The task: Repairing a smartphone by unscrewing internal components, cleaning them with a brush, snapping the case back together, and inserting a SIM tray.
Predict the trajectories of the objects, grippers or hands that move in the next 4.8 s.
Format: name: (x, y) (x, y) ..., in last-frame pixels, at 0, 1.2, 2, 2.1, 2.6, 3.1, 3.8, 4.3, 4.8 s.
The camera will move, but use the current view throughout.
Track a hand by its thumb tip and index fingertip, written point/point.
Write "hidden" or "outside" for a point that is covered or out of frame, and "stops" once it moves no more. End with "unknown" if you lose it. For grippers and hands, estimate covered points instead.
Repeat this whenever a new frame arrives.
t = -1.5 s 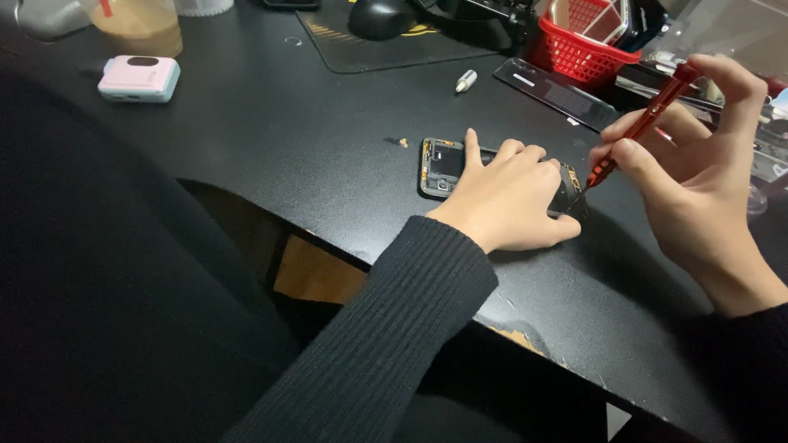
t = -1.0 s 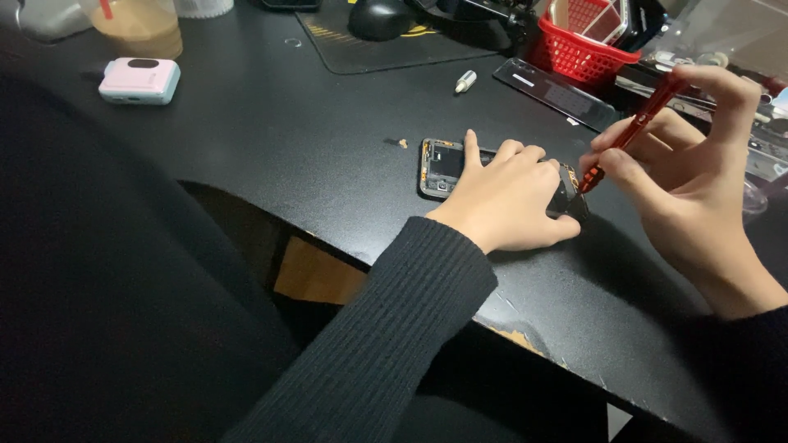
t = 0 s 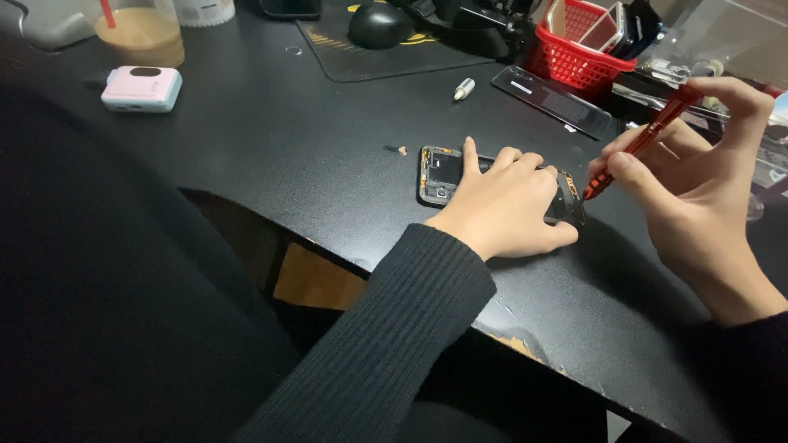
left hand: (572, 228)/(545, 195) (574, 230)/(551, 182) (577, 227)/(552, 192) (576, 229)/(550, 192) (575, 225)/(553, 183) (577, 224)/(553, 188) (580, 223)/(556, 180) (578, 221)/(552, 177) (571, 218)/(550, 174)
right hand: (612, 155)/(687, 98) (634, 153)/(683, 97) (628, 159)/(689, 102) (618, 157)/(698, 106) (650, 147)/(689, 94) (627, 152)/(707, 104) (643, 143)/(648, 143) (651, 144)/(624, 125) (627, 142)/(658, 153)

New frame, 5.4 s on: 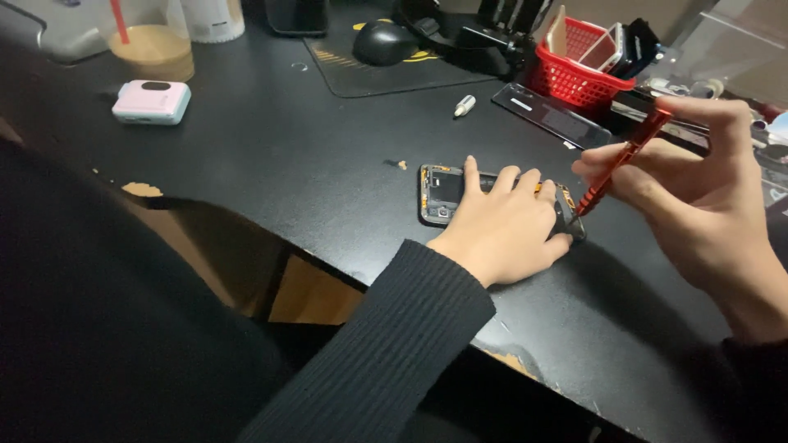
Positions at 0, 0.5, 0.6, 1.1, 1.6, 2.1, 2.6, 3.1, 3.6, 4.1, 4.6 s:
right hand: (620, 178)/(657, 116) (596, 171)/(672, 122) (592, 169)/(675, 123) (624, 181)/(666, 124) (604, 182)/(677, 125) (624, 179)/(671, 124) (622, 181)/(685, 128) (594, 174)/(682, 124) (628, 180)/(675, 126) (611, 179)/(679, 127) (611, 182)/(659, 127)

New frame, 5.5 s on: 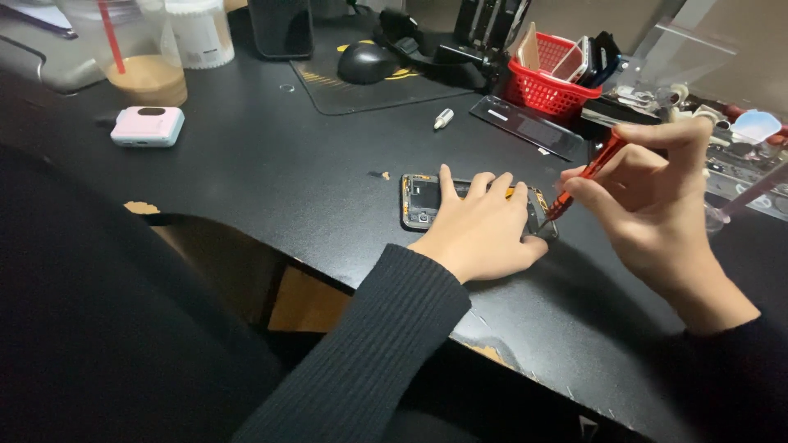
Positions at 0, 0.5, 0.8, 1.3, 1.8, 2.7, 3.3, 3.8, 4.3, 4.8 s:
opened smartphone with orange flex cables: (470, 204) (470, 204) (472, 210) (477, 197) (513, 150) (484, 196) (556, 183) (527, 164) (522, 171) (524, 183)
red precision screwdriver: (584, 176) (674, 124) (762, 100) outside outside (704, 242) (704, 242) hidden hidden hidden
pink and white toothbrush: (754, 192) (754, 192) (754, 192) (754, 192) hidden hidden outside (631, 156) (629, 153) (621, 163)
left hand: (538, 239)/(519, 194) (544, 239)/(522, 176) (549, 244)/(525, 177) (544, 238)/(566, 132) (595, 168)/(533, 65) (451, 140)/(446, 148) (519, 173)/(503, 168) (527, 213)/(519, 168) (489, 133)/(492, 148) (496, 148)/(516, 172)
right hand: (569, 185)/(629, 138) (664, 122)/(726, 78) (740, 105)/(749, 89) outside outside/(772, 197) outside/(766, 235) outside (632, 247)/(625, 203) (639, 200)/(651, 176) (628, 203)/(641, 181)

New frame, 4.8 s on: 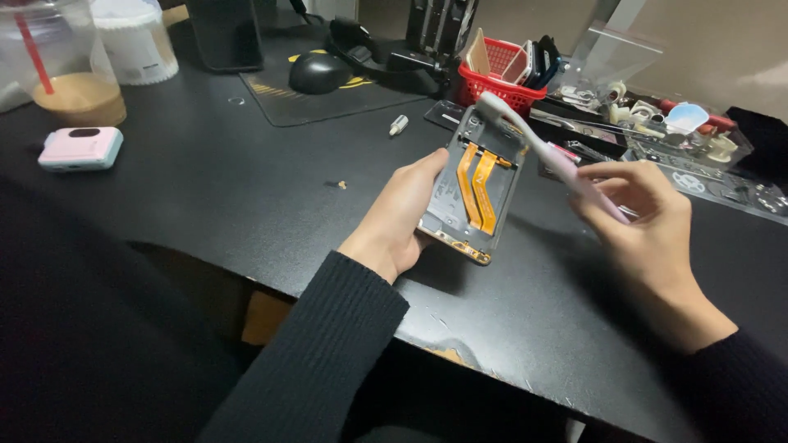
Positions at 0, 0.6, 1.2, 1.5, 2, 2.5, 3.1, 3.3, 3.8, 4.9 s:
opened smartphone with orange flex cables: (475, 185) (475, 184) (484, 192) (477, 181) (483, 183) (481, 181) (471, 176) (465, 174) (457, 162) (430, 132)
pink and white toothbrush: (557, 161) (552, 172) (560, 153) (577, 153) (572, 152) (570, 158) (556, 162) (525, 192) (513, 213) (541, 206)
left hand: (445, 152)/(466, 175) (443, 150)/(457, 175) (454, 155)/(464, 183) (446, 144)/(462, 173) (454, 146)/(467, 169) (448, 142)/(468, 168) (409, 120)/(485, 154) (394, 119)/(472, 156) (368, 124)/(465, 146) (391, 123)/(424, 112)
right hand: (572, 197)/(582, 175) (573, 213)/(583, 185) (582, 203)/(590, 173) (597, 208)/(615, 179) (595, 202)/(605, 171) (594, 205)/(605, 177) (592, 208)/(589, 176) (560, 229)/(565, 207) (556, 243)/(556, 223) (584, 233)/(586, 214)

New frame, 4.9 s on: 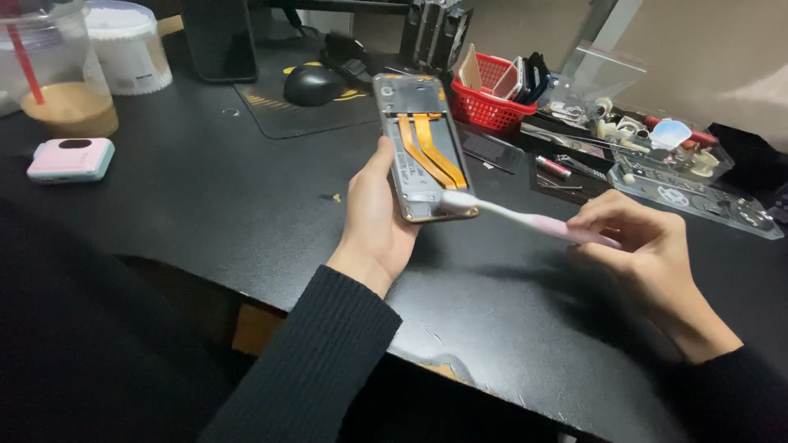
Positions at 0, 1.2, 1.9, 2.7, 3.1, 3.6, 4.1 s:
opened smartphone with orange flex cables: (424, 148) (456, 173) (455, 171) (492, 191) (482, 188) (490, 193) (493, 207)
pink and white toothbrush: (532, 220) (559, 175) (562, 175) (611, 146) (585, 162) (585, 168) (576, 173)
left hand: (386, 139)/(417, 128) (415, 154)/(445, 158) (417, 153)/(448, 156) (450, 157)/(470, 174) (445, 153)/(477, 169) (459, 159)/(469, 186) (466, 166)/(492, 190)
right hand: (573, 247)/(575, 229) (589, 226)/(601, 197) (592, 233)/(603, 200) (621, 209)/(644, 181) (612, 223)/(624, 194) (620, 229)/(623, 196) (600, 229)/(616, 199)

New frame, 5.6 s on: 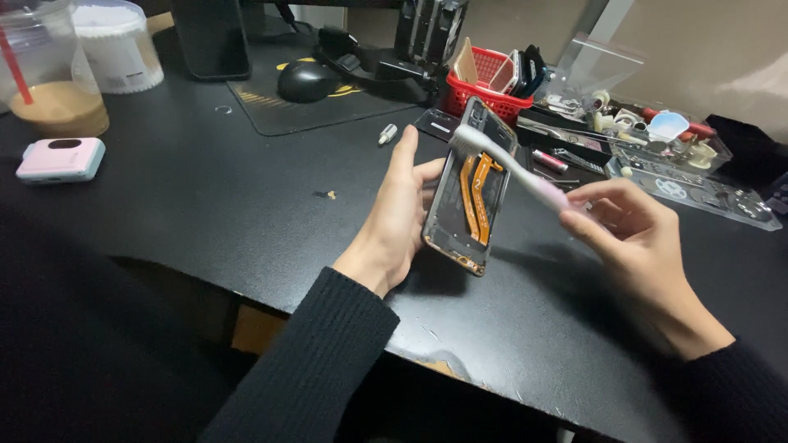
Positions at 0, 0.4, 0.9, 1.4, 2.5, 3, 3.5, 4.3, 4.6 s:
opened smartphone with orange flex cables: (472, 187) (458, 163) (436, 146) (446, 173) (444, 194) (445, 193) (451, 195) (473, 209) (480, 217)
pink and white toothbrush: (527, 177) (511, 233) (526, 217) (536, 222) (541, 183) (536, 190) (553, 168) (564, 165) (571, 165)
left hand: (409, 129)/(485, 165) (409, 139)/(464, 151) (399, 133)/(434, 124) (406, 161)/(442, 161) (405, 158)/(427, 175) (407, 157)/(428, 182) (419, 158)/(434, 180) (446, 161)/(477, 182) (457, 167)/(460, 194)
right hand: (563, 220)/(571, 203) (550, 256)/(551, 243) (566, 241)/(568, 227) (573, 243)/(577, 231) (578, 218)/(584, 206) (569, 216)/(573, 206) (583, 204)/(590, 192) (591, 200)/(599, 192) (602, 197)/(608, 190)

